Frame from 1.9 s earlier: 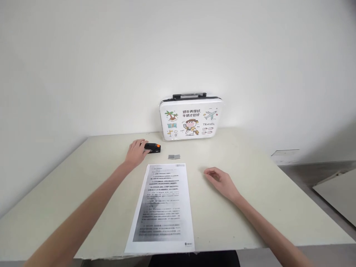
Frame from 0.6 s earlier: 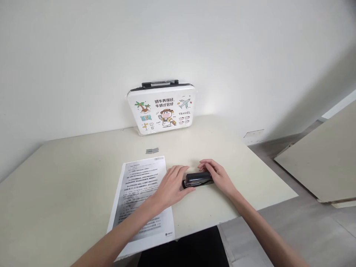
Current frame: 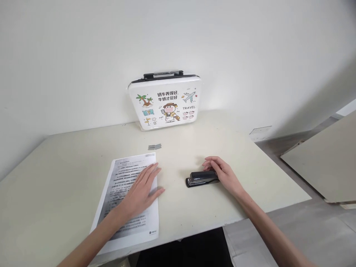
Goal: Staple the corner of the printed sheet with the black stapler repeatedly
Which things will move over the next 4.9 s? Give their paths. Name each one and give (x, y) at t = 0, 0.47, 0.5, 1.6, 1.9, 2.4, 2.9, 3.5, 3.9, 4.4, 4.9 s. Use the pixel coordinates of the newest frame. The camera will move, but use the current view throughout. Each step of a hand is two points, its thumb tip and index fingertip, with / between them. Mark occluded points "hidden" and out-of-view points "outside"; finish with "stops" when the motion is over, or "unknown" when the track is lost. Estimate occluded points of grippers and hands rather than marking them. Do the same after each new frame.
strip of staples: (151, 149) (151, 149) (151, 149) (152, 147) (152, 147) (168, 159) (174, 175) (180, 180) (180, 180) (182, 181) hidden
left hand: (163, 188)/(164, 171) (194, 182)/(192, 179) (194, 182)/(192, 179) (153, 147)/(154, 148) (153, 149)/(153, 150) (167, 160)/(166, 161) (178, 177)/(181, 176) (181, 182)/(181, 181) (182, 182)/(182, 181) (179, 187)/(179, 183) (198, 187)/(192, 182)
right hand: (211, 159)/(206, 161) (210, 162)/(204, 167) (210, 162)/(204, 167) (212, 162)/(202, 168) (211, 163)/(202, 168) (212, 163)/(203, 171) stops

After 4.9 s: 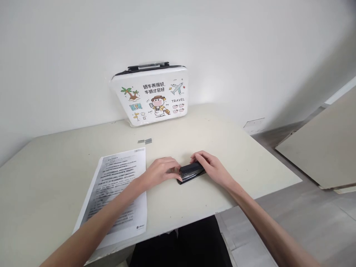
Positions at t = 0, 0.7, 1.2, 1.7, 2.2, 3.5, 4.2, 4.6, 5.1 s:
black stapler: (192, 172) (191, 174) (191, 174) (191, 175) (192, 174) (192, 173) (184, 176) stops
printed paper sheet: (115, 195) (112, 199) (130, 232) (136, 238) (145, 235) (150, 236) (145, 228) (150, 226) (153, 225)
left hand: (185, 179)/(180, 175) (127, 154)/(126, 153) (151, 170)/(147, 168) (154, 175)/(150, 175) (157, 174)/(153, 176) (176, 209)/(183, 188) (161, 207)/(169, 189) (171, 212)/(179, 190) (172, 212)/(179, 191)
right hand: (196, 154)/(192, 161) (195, 156)/(192, 164) (195, 157)/(191, 164) (195, 157)/(190, 163) (196, 157)/(190, 163) (196, 159)/(192, 164) (179, 155)/(179, 161) (174, 161)/(175, 161) (174, 162)/(176, 162)

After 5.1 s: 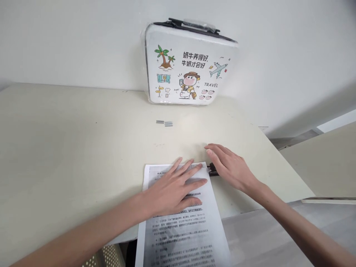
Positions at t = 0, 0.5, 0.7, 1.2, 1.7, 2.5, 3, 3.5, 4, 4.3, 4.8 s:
black stapler: (214, 169) (212, 170) (212, 170) (211, 170) (215, 171) (223, 172) (238, 173) (241, 172) stops
printed paper sheet: (181, 216) (180, 218) (181, 219) (180, 219) (179, 212) (180, 218) (183, 219) (184, 210) (187, 205) stops
left hand: (203, 205)/(208, 184) (202, 205)/(207, 183) (202, 205)/(207, 183) (203, 205)/(207, 183) (203, 204)/(208, 182) (200, 202)/(205, 181) (165, 188)/(173, 167) (150, 178)/(153, 157) (156, 168)/(156, 149) (158, 171)/(160, 156) (157, 170)/(157, 150)
right hand: (209, 152)/(203, 151) (208, 152)/(204, 152) (207, 153)/(203, 152) (206, 153)/(203, 152) (209, 157)/(202, 151) (232, 163)/(223, 169) (246, 173)/(240, 170) (243, 175)/(240, 168) stops

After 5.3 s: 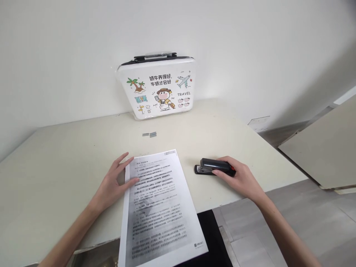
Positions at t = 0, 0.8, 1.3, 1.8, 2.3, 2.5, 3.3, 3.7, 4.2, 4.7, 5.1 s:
black stapler: (215, 167) (215, 167) (215, 168) (216, 167) (243, 171) (247, 173) (154, 151) (132, 142) (133, 138) stops
printed paper sheet: (159, 203) (160, 202) (160, 203) (160, 199) (215, 158) (223, 150) (226, 152) stops
left hand: (137, 177)/(135, 159) (136, 174)/(134, 160) (137, 174)/(131, 157) (138, 209)/(144, 183) (206, 164)/(203, 147) (214, 150)/(211, 136) (129, 144)/(132, 145) (118, 142)/(119, 142) (123, 146)/(115, 148) (135, 147)/(126, 156) (136, 146)/(130, 151)
right hand: (214, 170)/(215, 165) (214, 170)/(215, 166) (214, 170)/(215, 165) (216, 168)/(217, 166) (244, 172)/(243, 173) (247, 174)/(246, 174) (150, 152)/(154, 150) (132, 143)/(134, 138) (164, 154)/(161, 142) (185, 168)/(182, 167) (185, 168)/(182, 168)

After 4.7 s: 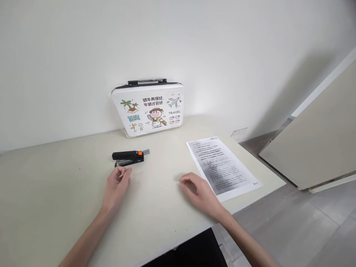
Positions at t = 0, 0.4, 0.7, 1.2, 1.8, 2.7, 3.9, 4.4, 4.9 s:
printed paper sheet: (220, 166) (220, 166) (220, 166) (220, 166) (220, 166) (220, 166) hidden (216, 171) (189, 189)
left hand: (132, 168)/(122, 178) (134, 166)/(126, 173) (134, 167)/(126, 173) (134, 167)/(127, 173) (135, 167)/(128, 173) (135, 168)/(129, 173) (137, 168)/(129, 174) (136, 168)/(129, 175) (137, 170)/(132, 175)
right hand: (185, 186)/(181, 185) (184, 186)/(181, 187) (184, 186)/(180, 187) (184, 186)/(180, 187) (208, 179)/(201, 173) (212, 180)/(210, 162) unknown

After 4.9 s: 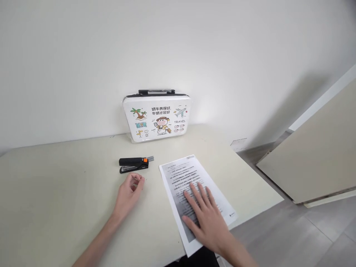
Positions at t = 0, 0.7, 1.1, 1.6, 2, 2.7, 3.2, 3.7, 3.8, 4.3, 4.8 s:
black stapler: (134, 164) (134, 164) (134, 164) (134, 164) (134, 164) (134, 164) (133, 169) (148, 168) (158, 172) (177, 177) (177, 177)
printed paper sheet: (194, 199) (151, 229) (131, 240) (132, 243) (132, 243) (132, 243) (132, 243) (132, 243) (132, 243) (132, 243) (124, 242)
left hand: (145, 178)/(140, 182) (131, 215)/(132, 194) (114, 223)/(113, 197) (112, 221)/(103, 197) (111, 221)/(103, 198) (111, 220)/(103, 199) (111, 221)/(104, 199) (109, 221)/(99, 200) (109, 220)/(100, 199) (107, 218)/(98, 196) (113, 250)/(114, 219)
right hand: (185, 217)/(184, 191) outside/(132, 233) outside/(121, 251) (149, 177)/(143, 169) (155, 172)/(152, 165) (155, 165)/(153, 160) (135, 171)/(134, 164) (149, 171)/(151, 166) (158, 174)/(160, 169) (178, 178)/(178, 174) (177, 179)/(177, 174)

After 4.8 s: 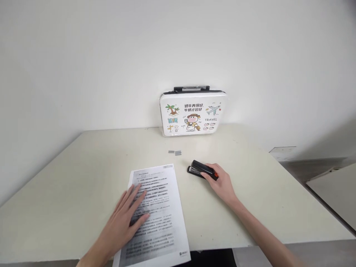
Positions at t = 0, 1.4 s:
black stapler: (202, 171) (219, 184)
printed paper sheet: (154, 212) (142, 196)
left hand: (146, 215)/(148, 192) (180, 153)/(181, 152)
right hand: (203, 172)/(203, 168) (235, 176)/(225, 175)

